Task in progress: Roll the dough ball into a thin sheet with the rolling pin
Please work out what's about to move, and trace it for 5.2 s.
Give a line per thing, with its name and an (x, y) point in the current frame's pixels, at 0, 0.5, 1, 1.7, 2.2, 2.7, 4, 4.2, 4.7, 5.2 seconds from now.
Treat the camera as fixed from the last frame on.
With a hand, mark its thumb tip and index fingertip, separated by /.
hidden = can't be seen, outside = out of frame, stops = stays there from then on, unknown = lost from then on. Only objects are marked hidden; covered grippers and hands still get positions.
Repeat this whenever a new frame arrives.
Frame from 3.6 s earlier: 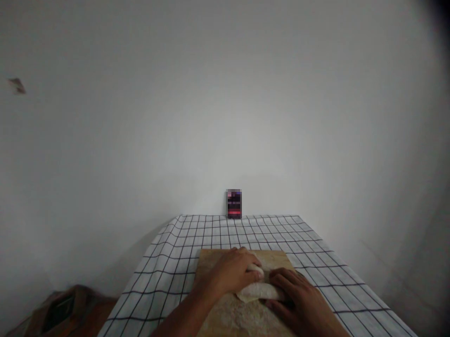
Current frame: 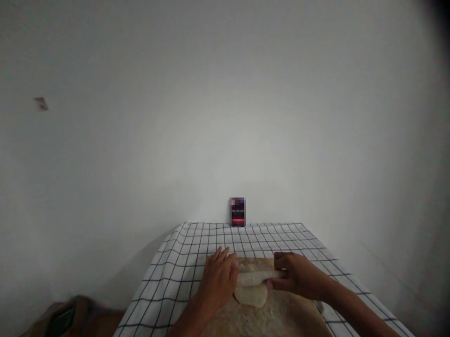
pale rolling pin: (253, 278) (257, 287) (260, 308) (252, 284) (256, 300) (260, 305) (258, 308) (256, 305) (249, 284) (256, 294)
left hand: (234, 263)/(237, 255) (239, 275)/(240, 259) (244, 311)/(242, 281) (236, 266)/(239, 258) (239, 286)/(240, 267) (241, 299)/(239, 277) (234, 299)/(237, 279) (232, 293)/(235, 276) (229, 273)/(239, 264) (235, 278)/(239, 265)
right hand: (267, 282)/(281, 284) (270, 296)/(267, 274) (277, 320)/(276, 303) (270, 267)/(270, 274) (274, 298)/(270, 288) (278, 313)/(278, 307) (275, 318)/(272, 305) (274, 313)/(275, 307) (261, 278)/(268, 278) (265, 303)/(263, 289)

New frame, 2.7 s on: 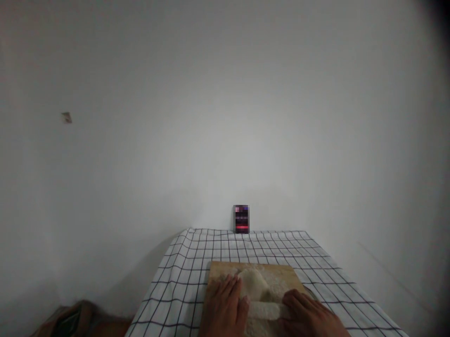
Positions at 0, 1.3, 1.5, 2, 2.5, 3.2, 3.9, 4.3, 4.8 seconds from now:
pale rolling pin: (264, 310) (262, 312) (261, 310) (254, 289) (261, 299) (257, 284) (263, 301) (265, 319) (257, 302)
left hand: (246, 303)/(244, 282) (240, 303)/(242, 283) (238, 296)/(240, 281) (234, 277)/(244, 270) (240, 282)/(244, 270) (240, 272)/(244, 271) (252, 291)/(247, 271) (250, 275)/(251, 262) (255, 277)/(255, 280)
right hand: (283, 319)/(282, 312) (279, 322)/(276, 310) (278, 318)/(280, 312) (265, 283)/(272, 283) (269, 307)/(268, 294) (268, 268)/(287, 285) (280, 305)/(276, 287) (283, 329)/(285, 319) (270, 303)/(280, 311)

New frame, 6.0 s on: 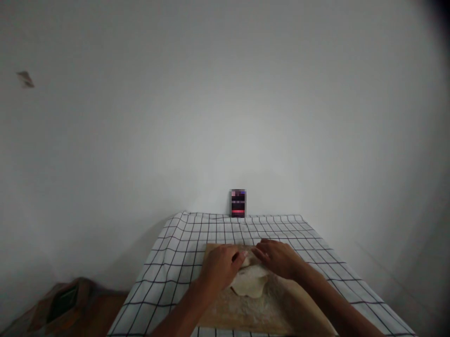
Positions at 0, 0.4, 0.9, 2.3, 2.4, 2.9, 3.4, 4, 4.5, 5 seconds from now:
pale rolling pin: (248, 273) (254, 287) (251, 277) (251, 281) (252, 286) (252, 275) (253, 284) (253, 279) (252, 278) (252, 285)
piece of white dough: (250, 279) (252, 274) (251, 280) (249, 276) (250, 273) (249, 277) (250, 275) (250, 273) (249, 274) (248, 270)
left hand: (245, 253)/(239, 264) (247, 269)/(242, 263) (249, 263)/(241, 270) (244, 277)/(244, 260) (244, 283)/(246, 261) (241, 261)/(239, 275) (241, 281)/(242, 265) (234, 267)/(241, 262) (237, 261)/(239, 265) (235, 267)/(242, 259)
right hand: (254, 248)/(259, 259) (267, 274)/(260, 272) (255, 252)/(258, 259) (261, 261)/(256, 259) (264, 271)/(257, 266) (259, 248)/(261, 258) unknown

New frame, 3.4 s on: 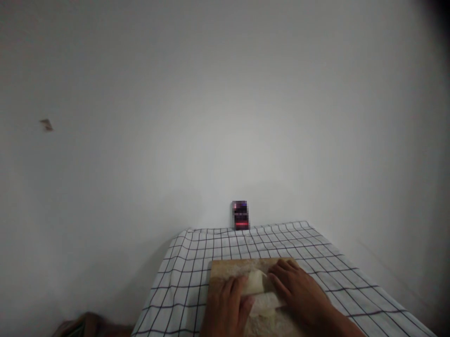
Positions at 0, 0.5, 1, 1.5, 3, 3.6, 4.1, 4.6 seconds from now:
pale rolling pin: (262, 301) (262, 296) (260, 295) (261, 303) (257, 310) (261, 311) (259, 317) (261, 317)
left hand: (249, 298)/(249, 282) (241, 284)/(247, 278) (243, 277)/(246, 282) (241, 284)/(248, 275) (252, 285)/(246, 272) (257, 285)/(250, 271) (256, 282)/(248, 266) (250, 272)/(248, 281)

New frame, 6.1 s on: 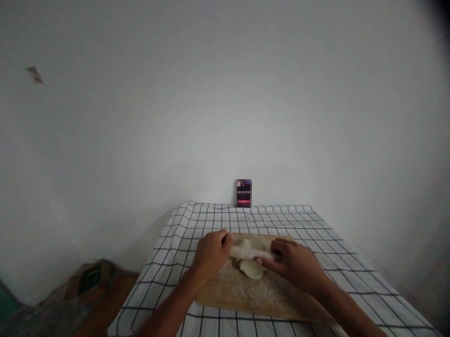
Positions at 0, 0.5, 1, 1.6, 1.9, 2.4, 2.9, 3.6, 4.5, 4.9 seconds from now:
pale rolling pin: (250, 254) (245, 264) (243, 274) (247, 264) (248, 269) (249, 274) (247, 270) (248, 272) (250, 280) (250, 262)
left hand: (230, 236)/(228, 249) (220, 243)/(225, 249) (213, 263)/(222, 250) (230, 239)/(233, 234) (231, 246)/(231, 234) (233, 253)/(232, 237) (232, 253)/(233, 241) (233, 251)/(232, 237) (232, 260)/(234, 243) (230, 246)/(234, 234)
right hand: (258, 259)/(276, 265) (253, 265)/(266, 265) (255, 282)/(265, 280) (261, 249)/(273, 266) (266, 254)/(262, 242) (266, 265)/(262, 254) (266, 257)/(260, 252) (265, 268)/(261, 261) (267, 270)/(275, 281) (262, 240)/(264, 247)

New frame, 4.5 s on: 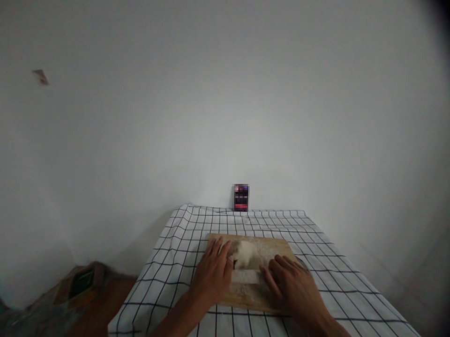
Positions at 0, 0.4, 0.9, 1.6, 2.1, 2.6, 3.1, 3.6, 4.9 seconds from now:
pale rolling pin: (246, 276) (246, 261) (248, 271) (246, 267) (251, 272) (251, 271) (252, 269) (253, 285) (260, 285)
left hand: (230, 258)/(232, 243) (228, 246)/(232, 234) (231, 258)/(231, 241) (230, 255)/(230, 242) (234, 257)/(233, 240) (233, 262)/(233, 243) (233, 261)/(234, 242) (241, 292)/(240, 262) (250, 306)/(245, 269)
right hand: (262, 267)/(269, 278) (258, 240)/(260, 247) (265, 263)/(259, 255) (266, 257)/(264, 259) (268, 260)/(260, 253) (267, 259)/(259, 251) (261, 250)/(254, 240) (271, 285)/(267, 277) (273, 293)/(276, 284)

